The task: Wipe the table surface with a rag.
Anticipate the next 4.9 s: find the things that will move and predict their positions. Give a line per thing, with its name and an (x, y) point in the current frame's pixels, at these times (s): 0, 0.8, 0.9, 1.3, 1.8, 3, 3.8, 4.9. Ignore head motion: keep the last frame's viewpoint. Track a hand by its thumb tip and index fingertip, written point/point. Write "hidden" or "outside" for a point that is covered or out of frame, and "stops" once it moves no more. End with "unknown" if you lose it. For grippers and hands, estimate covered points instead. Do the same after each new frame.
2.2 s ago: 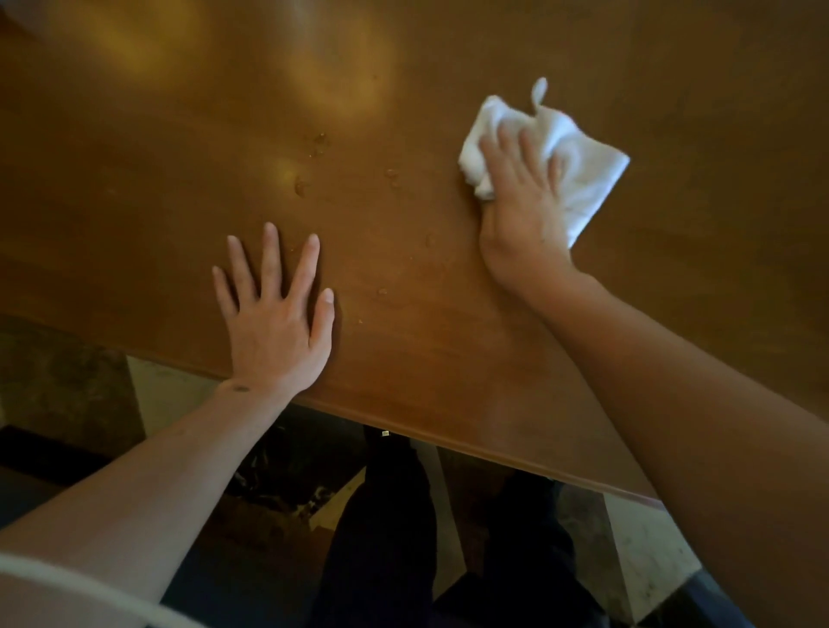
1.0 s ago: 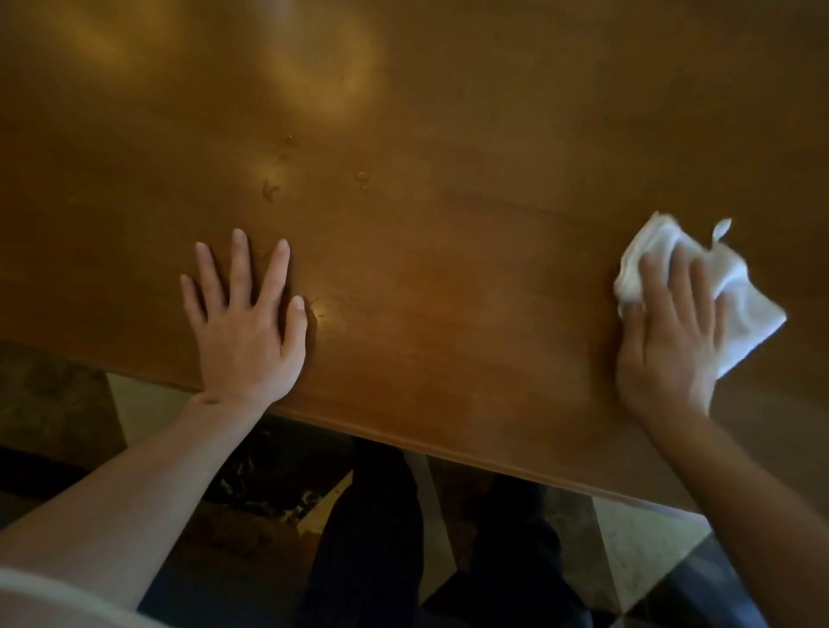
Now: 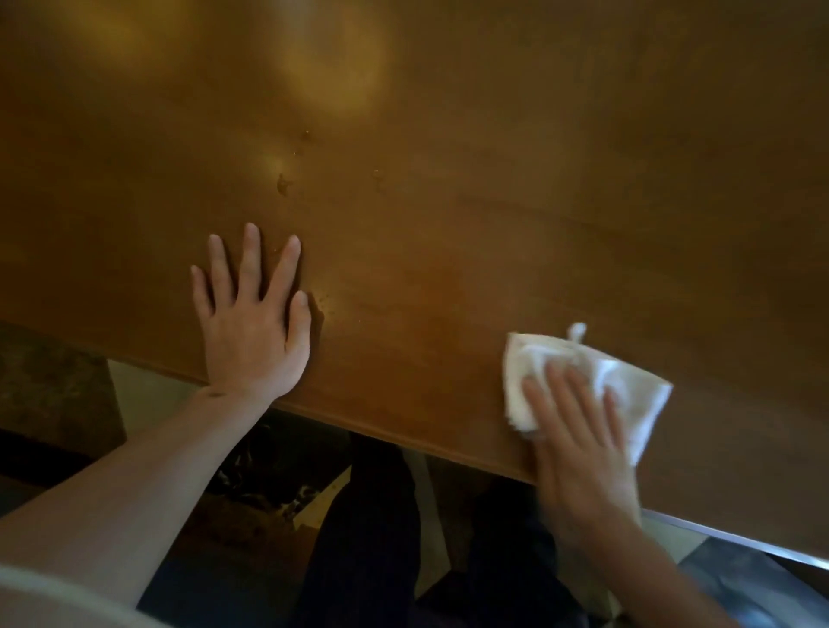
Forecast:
white rag: (583, 392) (424, 209) (418, 269) (497, 309) (302, 132) (309, 247) (298, 236) (351, 377)
left hand: (299, 290)/(284, 240) (307, 291)/(292, 241) (307, 290)/(293, 240) (307, 289)/(296, 240) (301, 287)/(293, 236) (184, 258)/(162, 207) (181, 256)/(161, 205) (175, 256)/(162, 206)
right hand: (538, 435)/(529, 377) (374, 245)/(366, 189) (373, 316)/(359, 257) (460, 359)/(436, 300) (272, 179)/(245, 137) (273, 293)/(245, 249) (257, 279)/(237, 227) (333, 431)/(300, 378)

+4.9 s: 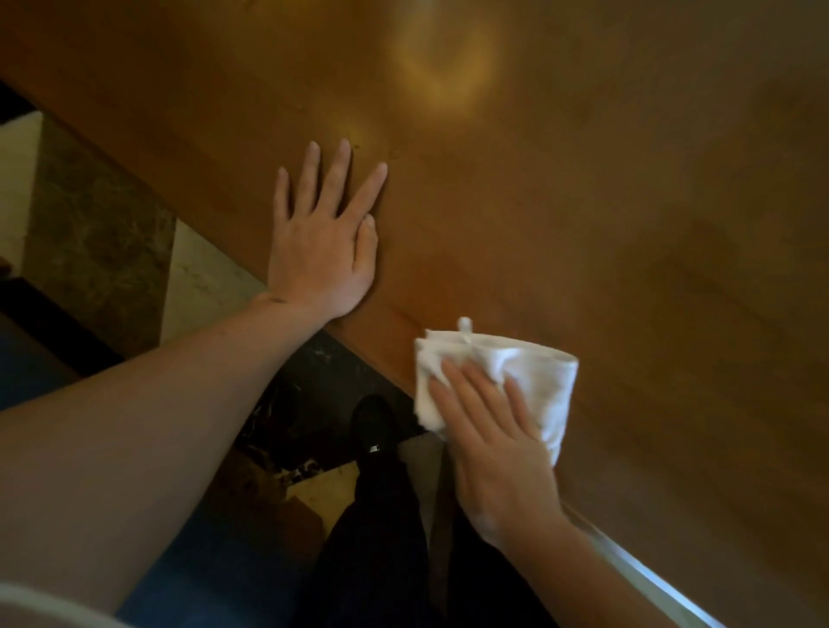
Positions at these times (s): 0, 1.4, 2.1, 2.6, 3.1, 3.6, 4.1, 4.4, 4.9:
white rag: (494, 395) (513, 276) (378, 307) (490, 166) (461, 123) (313, 67) (386, 138) (279, 84) (393, 159)
left hand: (370, 213)/(374, 160) (266, 144)/(271, 87) (263, 142)/(268, 84) (250, 123)/(251, 69) (143, 46)/(153, 1) (147, 53)/(155, 1) (148, 52)/(156, 1) (148, 54)/(158, 6) (151, 58)/(157, 3)
right hand: (453, 441)/(440, 376) (473, 327)/(455, 261) (341, 358)/(317, 294) (444, 179)/(455, 126) (420, 134)/(441, 88) (257, 97)/(263, 38) (347, 172)/(347, 120) (231, 113)/(242, 44) (355, 181)/(372, 131)

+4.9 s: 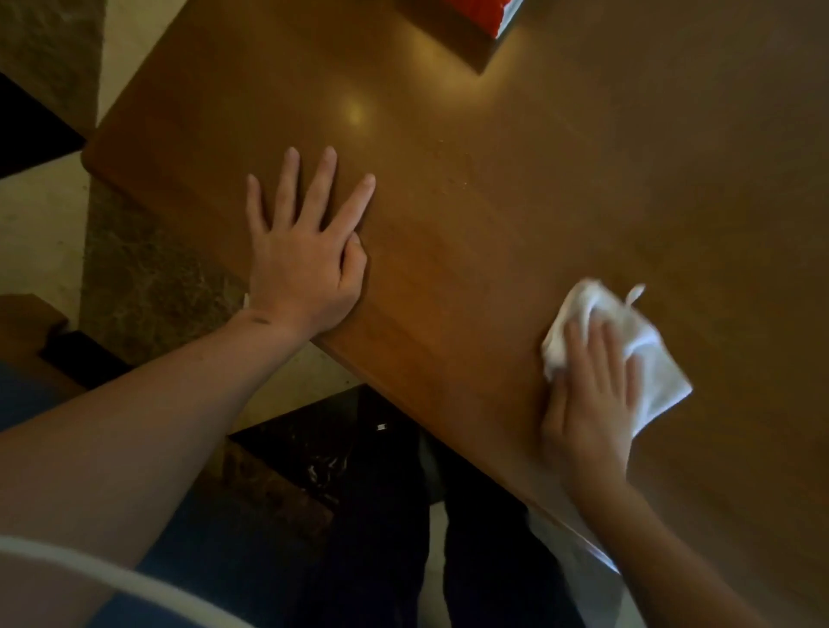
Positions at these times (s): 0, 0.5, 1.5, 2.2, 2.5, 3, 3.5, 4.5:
white rag: (611, 359) (593, 148) (494, 171) (331, 64) (481, 169) (556, 271) (318, 41) (514, 248)
left hand: (356, 231)/(363, 172) (357, 239)/(363, 181) (260, 161)/(255, 106) (253, 161)/(235, 104) (242, 158)/(229, 101) stops
right hand: (565, 370)/(577, 315) (534, 167)/(552, 106) (442, 170)/(456, 122) (281, 100)/(271, 32) (434, 204)/(431, 145) (497, 286)/(507, 236) (253, 70)/outside (460, 277)/(471, 224)

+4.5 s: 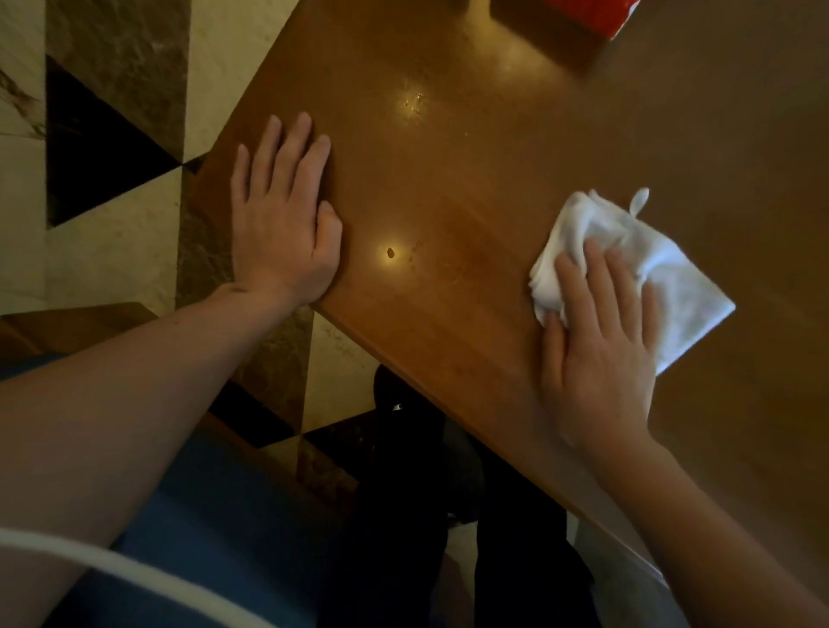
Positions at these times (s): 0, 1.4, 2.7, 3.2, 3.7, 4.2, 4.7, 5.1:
white rag: (624, 282) (457, 119) (513, 314) (730, 477) outside outside outside outside
left hand: (327, 197)/(317, 132) (312, 192)/(314, 133) (374, 226)/(375, 174) (654, 420)/(668, 364) (734, 463)/(752, 403) (730, 452)/(747, 391) (759, 467)/(762, 399) (688, 377)/(689, 308)
right hand: (556, 312)/(571, 254) (402, 162)/(398, 96) (463, 344)/(473, 289) (669, 490)/(696, 442) outside (779, 546)/(806, 492) outside outside

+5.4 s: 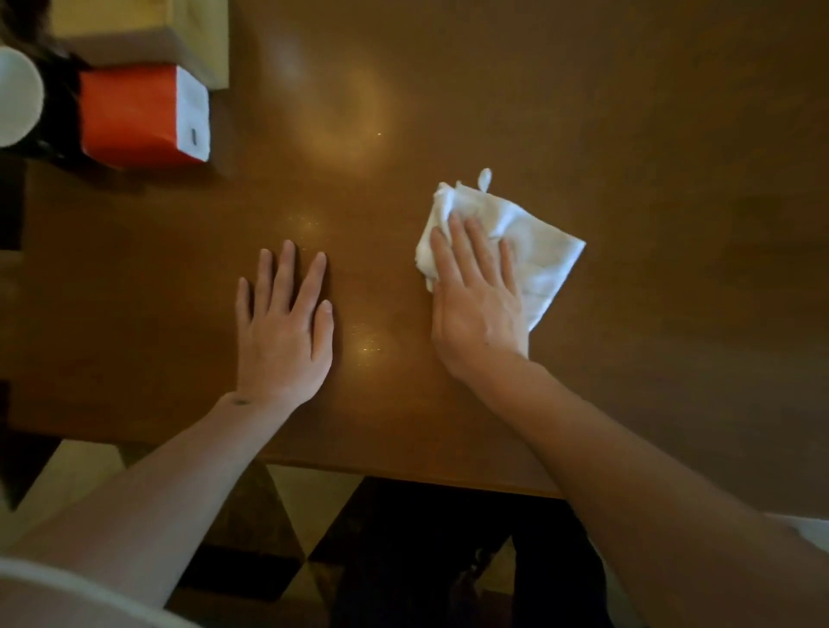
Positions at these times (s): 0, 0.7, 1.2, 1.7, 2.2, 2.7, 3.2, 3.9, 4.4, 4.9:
white rag: (496, 255) (520, 174) outside outside outside outside outside outside outside outside
left hand: (326, 297)/(313, 254) (483, 202)/(467, 160) (821, 232)/(793, 184) outside outside outside outside outside outside outside
right hand: (437, 285)/(435, 226) (505, 195)/(494, 144) outside outside outside outside outside outside outside outside

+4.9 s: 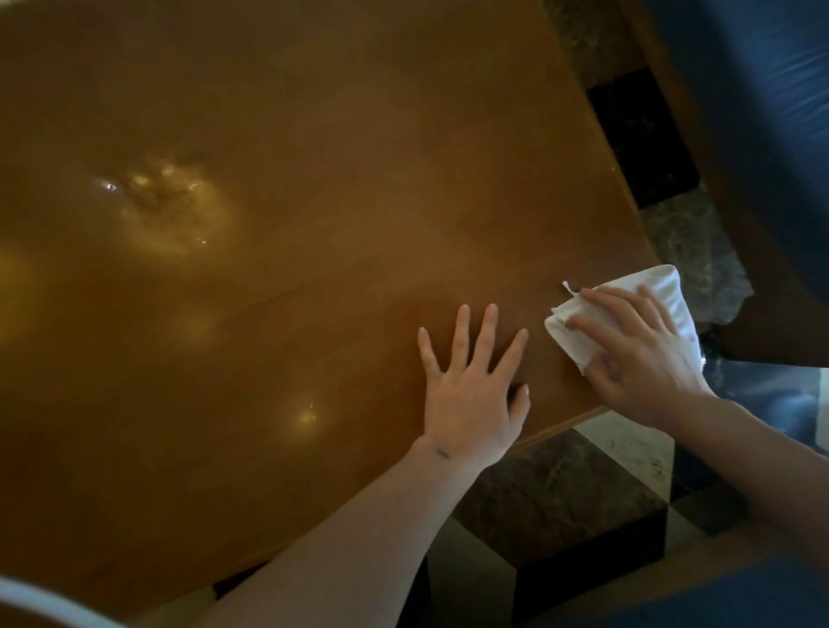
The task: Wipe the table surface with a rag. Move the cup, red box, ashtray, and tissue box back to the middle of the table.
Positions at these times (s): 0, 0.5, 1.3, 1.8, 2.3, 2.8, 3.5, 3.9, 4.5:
white rag: (626, 324) (647, 316) stops
black cup with white interior: hidden hidden outside outside outside outside outside (60, 209) (158, 198)
red box with white ends: hidden outside outside outside outside outside (168, 218) (259, 164) (302, 159)
left hand: (530, 385)/(520, 332) (281, 424)/(264, 373) outside outside outside outside outside (46, 260)/(29, 219) (151, 236)/(127, 203)
right hand: (587, 354)/(570, 323) (359, 400)/(359, 352) outside outside outside outside (52, 274)/(94, 179) (162, 188)/(234, 114) (215, 176)/(291, 108)

